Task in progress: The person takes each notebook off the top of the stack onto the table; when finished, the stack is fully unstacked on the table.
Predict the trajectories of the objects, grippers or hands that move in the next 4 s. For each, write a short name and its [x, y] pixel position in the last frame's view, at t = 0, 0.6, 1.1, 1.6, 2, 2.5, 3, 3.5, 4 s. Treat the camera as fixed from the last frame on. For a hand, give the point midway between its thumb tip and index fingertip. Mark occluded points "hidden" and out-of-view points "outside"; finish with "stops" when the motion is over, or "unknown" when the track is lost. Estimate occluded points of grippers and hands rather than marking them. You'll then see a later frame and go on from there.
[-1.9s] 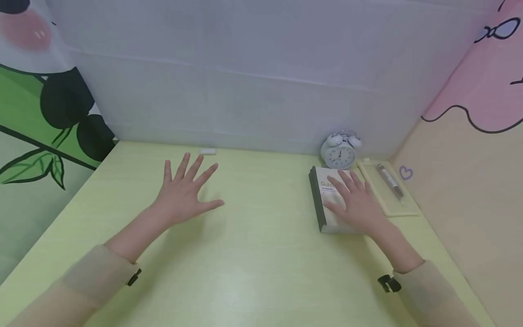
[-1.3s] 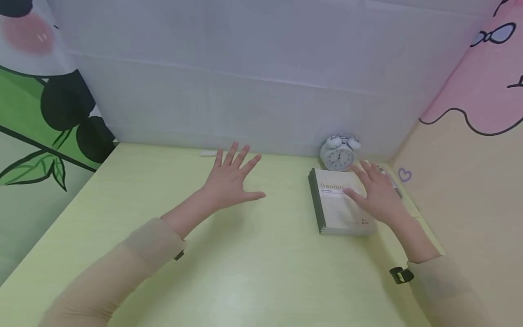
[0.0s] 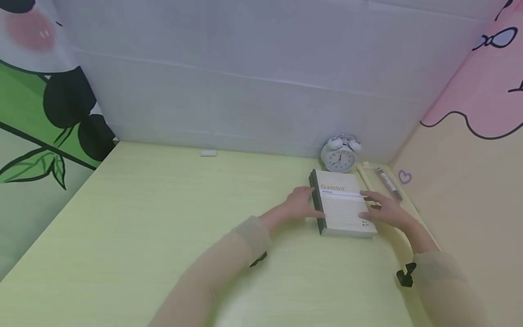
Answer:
cream Gambit notebook with black spine: [342, 200] [345, 198] [339, 187] [315, 190] [296, 195] [284, 203] stops
left hand: [312, 199] [316, 196] [308, 186] [284, 185] [268, 189] [258, 197] [256, 201] [265, 196] [292, 202]
right hand: [353, 202] [353, 201] [350, 186] [328, 188] [308, 195] [295, 201] [293, 207] [299, 201] [334, 196]

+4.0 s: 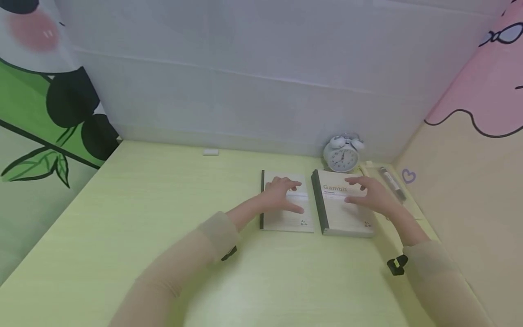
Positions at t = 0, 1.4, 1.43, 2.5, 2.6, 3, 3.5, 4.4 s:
cream Gambit notebook with black spine: [344, 201] [348, 199] [348, 200] [332, 173] [327, 169] [307, 157] [273, 159] [232, 189]
left hand: [295, 197] [318, 199] [318, 199] [301, 172] [297, 169] [277, 158] [243, 159] [207, 186]
right hand: [337, 190] [354, 197] [355, 197] [345, 175] [342, 172] [322, 164] [289, 165] [245, 190]

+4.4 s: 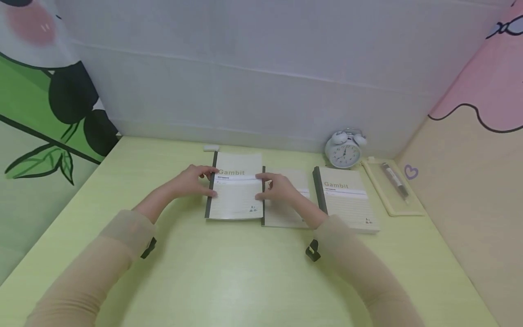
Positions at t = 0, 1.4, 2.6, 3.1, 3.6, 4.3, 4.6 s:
cream Gambit notebook with black spine: [346, 198] [346, 198] [346, 198] [346, 198] [346, 197] [347, 186] [340, 178]
left hand: [211, 183] [220, 181] [300, 192] [314, 196] [317, 197] [315, 189] [306, 178]
right hand: [248, 186] [261, 186] [352, 186] [353, 193] [354, 196] [357, 182] [352, 174]

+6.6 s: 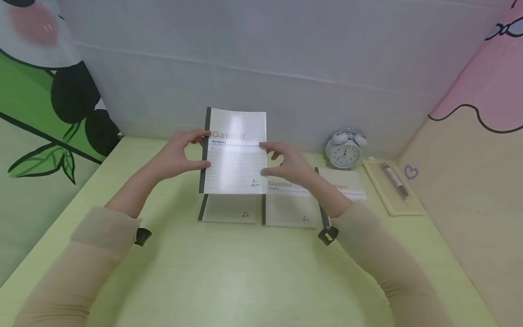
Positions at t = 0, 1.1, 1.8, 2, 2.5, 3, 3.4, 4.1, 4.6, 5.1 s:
cream Gambit notebook with black spine: [235, 150] [181, 180] [176, 185] stops
left hand: [204, 149] [165, 177] [160, 182] [159, 181] [180, 166] [214, 162] [249, 164] [298, 178] [308, 189] [315, 196]
right hand: [253, 159] [196, 186] [190, 192] [192, 192] [216, 174] [260, 165] [308, 164] [354, 177] [353, 188] [353, 193]

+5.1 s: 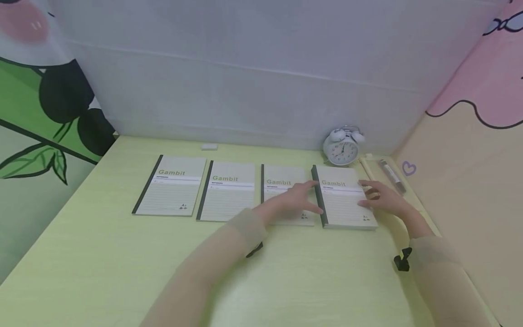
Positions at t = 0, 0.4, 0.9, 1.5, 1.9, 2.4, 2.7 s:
cream Gambit notebook with black spine: [344, 195] [345, 195] [350, 193] [341, 182] [331, 175] [312, 168] [293, 167]
left hand: [312, 195] [315, 196] [319, 195] [307, 178] [295, 168] [276, 158] [260, 154]
right hand: [351, 192] [351, 193] [357, 189] [351, 173] [341, 166] [325, 160] [312, 159]

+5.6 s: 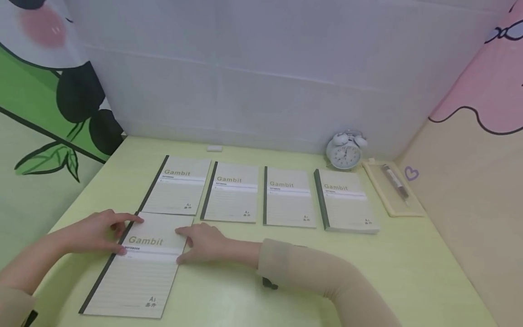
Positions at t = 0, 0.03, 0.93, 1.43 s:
left hand: [131, 236] [131, 235] [182, 188] [238, 175]
right hand: [170, 245] [171, 245] [229, 200] [292, 172]

